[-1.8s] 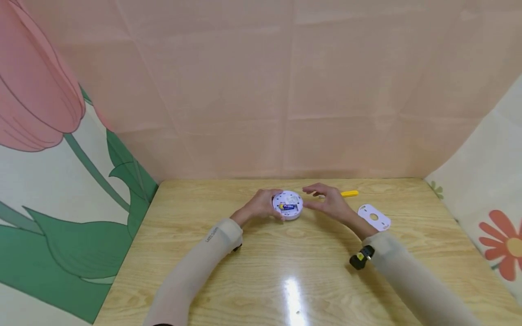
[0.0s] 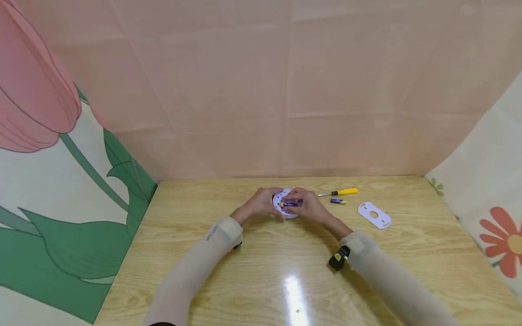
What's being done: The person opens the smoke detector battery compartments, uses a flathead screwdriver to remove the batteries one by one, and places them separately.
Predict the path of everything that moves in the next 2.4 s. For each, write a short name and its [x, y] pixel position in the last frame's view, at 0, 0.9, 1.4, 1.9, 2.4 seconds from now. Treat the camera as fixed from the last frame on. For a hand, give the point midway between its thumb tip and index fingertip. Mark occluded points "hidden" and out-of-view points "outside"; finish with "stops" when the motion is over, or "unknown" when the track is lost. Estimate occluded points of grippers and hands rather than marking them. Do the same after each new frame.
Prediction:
blue and yellow battery: [289, 205] [289, 203] [291, 202] [295, 199] [299, 198]

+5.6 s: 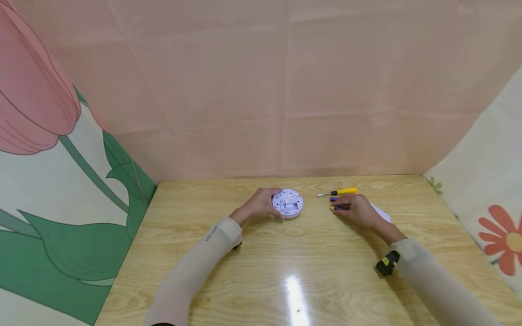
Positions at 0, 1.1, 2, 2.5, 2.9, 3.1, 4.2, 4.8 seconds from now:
white oval cover plate: [381, 213] [381, 213] [381, 213] [381, 213] [372, 213] [372, 213] [371, 213] [369, 205]
right hand: [343, 209] [363, 204] [379, 212] [384, 216] [384, 216] [384, 216] [383, 215] [381, 209]

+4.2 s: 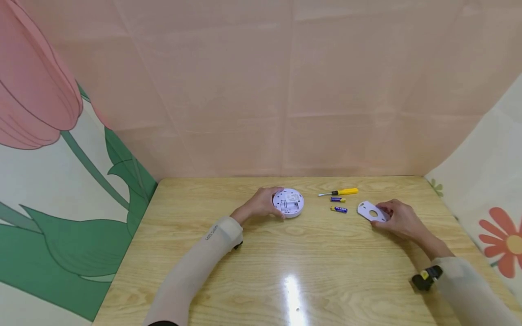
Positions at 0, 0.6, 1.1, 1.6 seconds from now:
white oval cover plate: [373, 213] [370, 206] [362, 203] [353, 201]
right hand: [383, 216] [381, 209] [373, 207] [366, 205]

